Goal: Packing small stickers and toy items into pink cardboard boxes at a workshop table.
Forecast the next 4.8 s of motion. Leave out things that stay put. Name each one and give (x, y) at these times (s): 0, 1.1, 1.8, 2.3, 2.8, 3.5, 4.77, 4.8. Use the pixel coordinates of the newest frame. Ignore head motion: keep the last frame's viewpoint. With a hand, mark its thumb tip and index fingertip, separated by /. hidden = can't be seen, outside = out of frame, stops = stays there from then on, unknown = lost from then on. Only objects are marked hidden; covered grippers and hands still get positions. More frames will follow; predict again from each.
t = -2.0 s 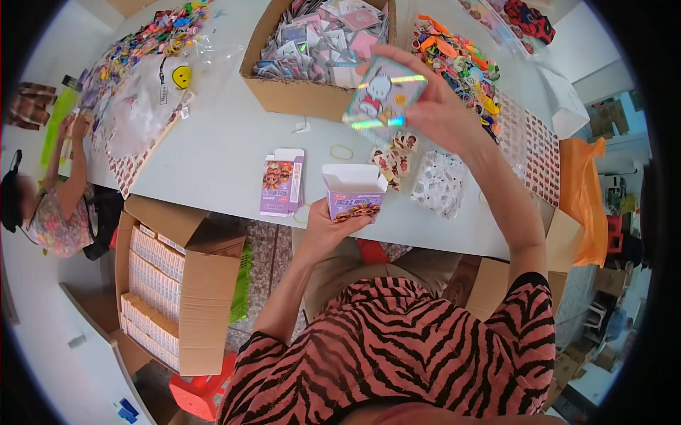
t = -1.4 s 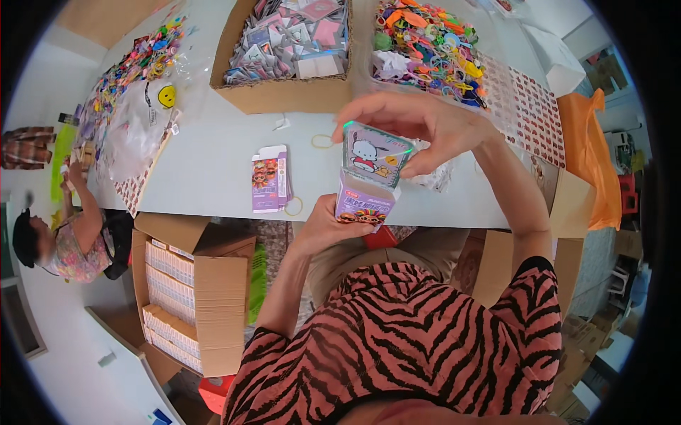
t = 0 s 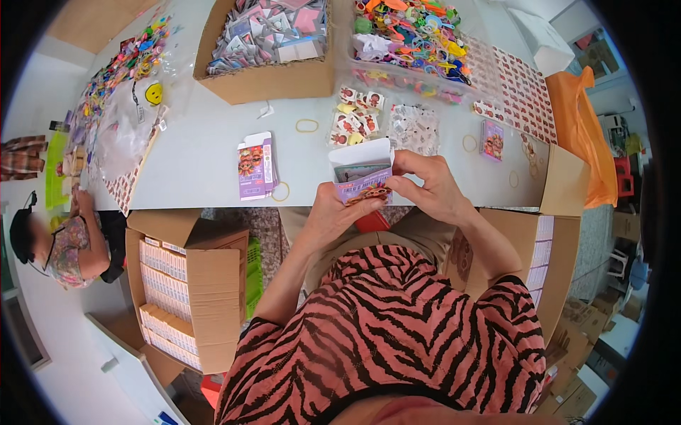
purple cartoon box: (363, 178) (371, 198) (361, 196) (356, 182) (366, 187) (347, 176) (365, 165) (365, 167)
shiny cartoon dog card packet: (362, 171) (369, 192) (360, 191) (354, 176) hidden hidden hidden hidden
left hand: (378, 204)/(379, 191) (378, 213)/(378, 195) (367, 211)/(363, 190) (360, 199)/(357, 179) (372, 198)/(369, 181) (356, 192)/(351, 176) (368, 181)/(364, 161) (368, 182)/(364, 162)
right hand: (386, 186)/(379, 163) (393, 203)/(395, 171) (375, 126)/(371, 115) (391, 126)/(392, 122) (384, 177)/(383, 167) (420, 24)/(415, 12) (431, 115)/(425, 111) (426, 133)/(422, 128)

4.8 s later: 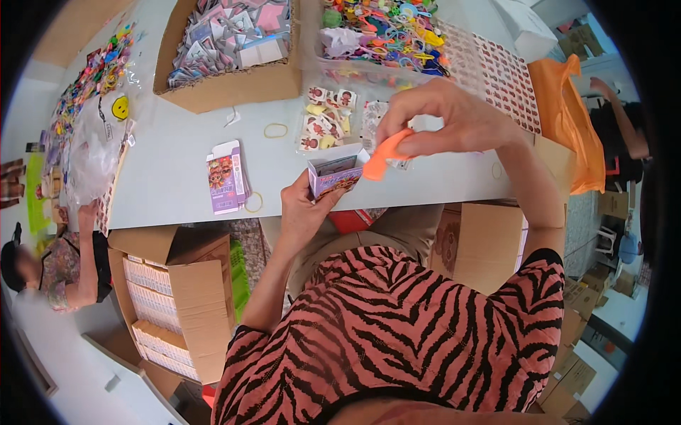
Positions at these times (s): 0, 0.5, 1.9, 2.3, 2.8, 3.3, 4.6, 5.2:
purple cartoon box: (338, 173) (343, 189) (337, 190) (322, 186) (337, 183) (337, 184) (338, 200) (353, 214)
orange plastic toy: (386, 153) (360, 169) hidden hidden hidden hidden hidden hidden
small white label: hidden hidden hidden (373, 108) (370, 134) hidden hidden hidden
left hand: (342, 190)/(337, 169) (344, 199)/(336, 179) (346, 201)/(339, 179) (334, 205)/(323, 182) (340, 200)/(335, 180) (344, 198)/(339, 181) (343, 210)/(339, 190) (356, 216)/(351, 195)
right hand: (404, 146)/(399, 140) (362, 170)/(356, 151) (380, 204)/(364, 181) (380, 125)/(372, 112) (374, 139)/(375, 133) (352, 172)/(346, 165) (371, 205)/(357, 180) (377, 215)/(367, 191)

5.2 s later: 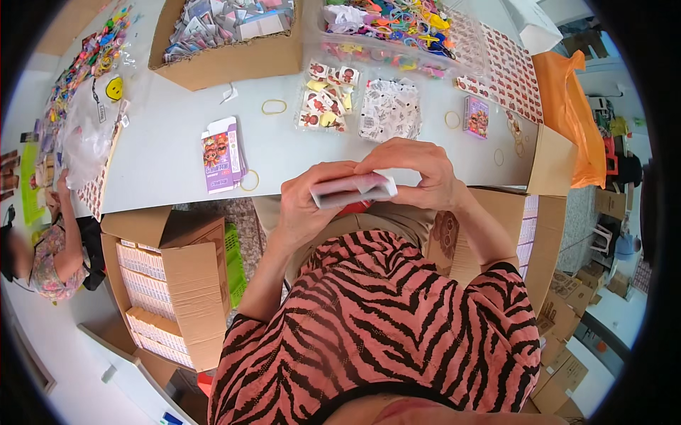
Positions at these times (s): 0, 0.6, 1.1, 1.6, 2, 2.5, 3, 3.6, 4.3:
purple cartoon box: (353, 191) (351, 162) (359, 201) (363, 234) (365, 243) (369, 242) (371, 244) (371, 251) (371, 252)
left hand: (357, 194)/(351, 172) (348, 183)/(300, 137) (351, 209)/(331, 175) (347, 246)/(334, 220) (347, 253)/(343, 225) (349, 232)/(351, 222) (352, 232)/(351, 220) (351, 234)/(350, 230) (349, 236)/(352, 232)
right hand: (379, 192)/(368, 166) (376, 167)/(372, 131) (379, 190)/(376, 179) (378, 231)/(360, 208) (377, 239)/(363, 226) (372, 235)/(363, 221) (373, 234)/(365, 221) (374, 236)/(368, 228) (380, 237)/(368, 228)

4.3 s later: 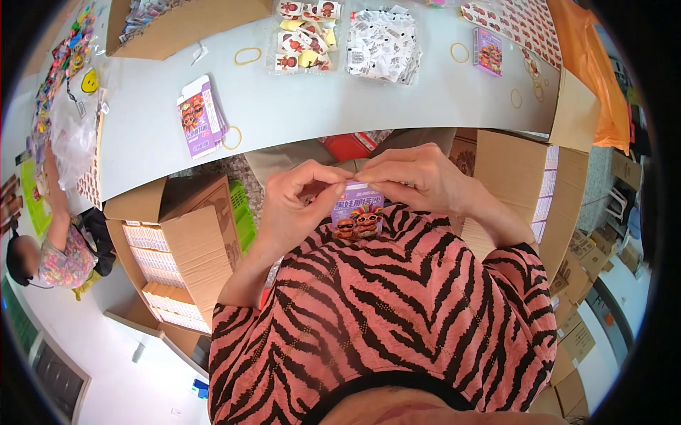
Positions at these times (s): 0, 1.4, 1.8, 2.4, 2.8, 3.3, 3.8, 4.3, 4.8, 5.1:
purple cartoon box: (356, 210) (488, 56) (501, 56) (488, 41) (490, 49) stops
purple cartoon box: (199, 117) (199, 117) (199, 117) (191, 110) (252, 93) (309, 118) (304, 111) (308, 108) (315, 123) (312, 119)
left hand: (340, 186)/(344, 182) (206, 140)/(195, 122) (212, 125)/(174, 123) (222, 115)/(173, 111) (281, 110)/(220, 80) (330, 155)/(310, 92) (341, 123)/(320, 94) (329, 119)/(280, 83) (320, 126)/(293, 102) (317, 122)/(265, 90)
right hand: (378, 186)/(362, 176) (500, 51)/(502, 35) (511, 52)/(515, 42) (474, 66)/(472, 47) (355, 68)/(345, 36) (337, 76)/(315, 70) (333, 109)/(317, 70) (333, 103)/(325, 83) (335, 109)/(332, 96) (338, 109)/(342, 98)

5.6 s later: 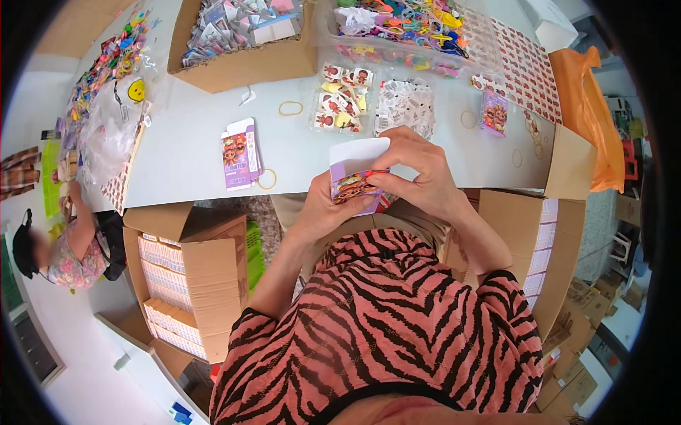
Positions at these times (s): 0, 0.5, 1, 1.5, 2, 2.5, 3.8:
purple cartoon box: (358, 181) (355, 189) (362, 188) (363, 193) (356, 198) (358, 185) (331, 149)
left hand: (370, 198)/(372, 170) (372, 200)/(373, 177) (377, 203)/(377, 177) (377, 206)/(380, 182) (371, 206)/(373, 183) (366, 192)/(363, 161) (338, 166)/(334, 149)
right hand: (373, 182)/(376, 169) (367, 179)/(346, 163) (378, 173)/(358, 163) (373, 169)/(360, 161) (376, 185)/(351, 164) (379, 165)/(363, 147) (444, 17)/(438, 4)

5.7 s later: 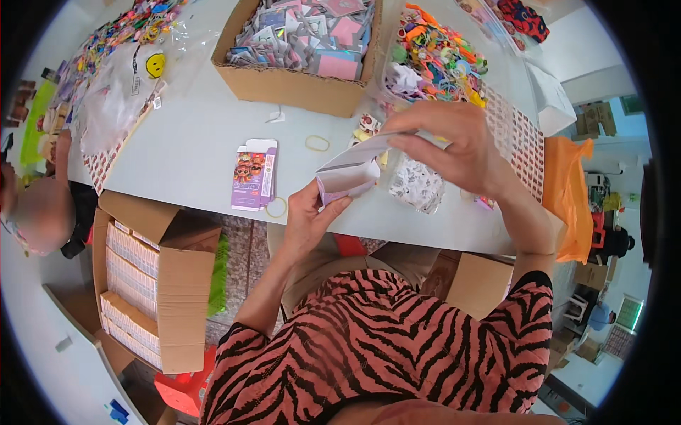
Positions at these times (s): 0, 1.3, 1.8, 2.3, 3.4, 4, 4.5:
purple cartoon box: (347, 182) (343, 186) (345, 177) (357, 182) (362, 182) (381, 206) (382, 207)
silvery card packet: (360, 153) (341, 179) (345, 172) (357, 175) (362, 174) hidden hidden
light blue and green toy: hidden hidden hidden hidden (459, 72) (416, 196) (416, 194)
left hand: (344, 201)/(342, 178) (343, 207)/(344, 190) (348, 198)/(348, 179) (361, 198)/(359, 185) (361, 201)/(359, 181) (377, 220)/(379, 202) (379, 225)/(379, 206)
right hand: (399, 144)/(392, 131) (475, 79)/(474, 66) (463, 77)/(466, 74) (462, 65)/(463, 61) (461, 79)/(460, 68) (428, 196)/(421, 186) (426, 200)/(418, 187)

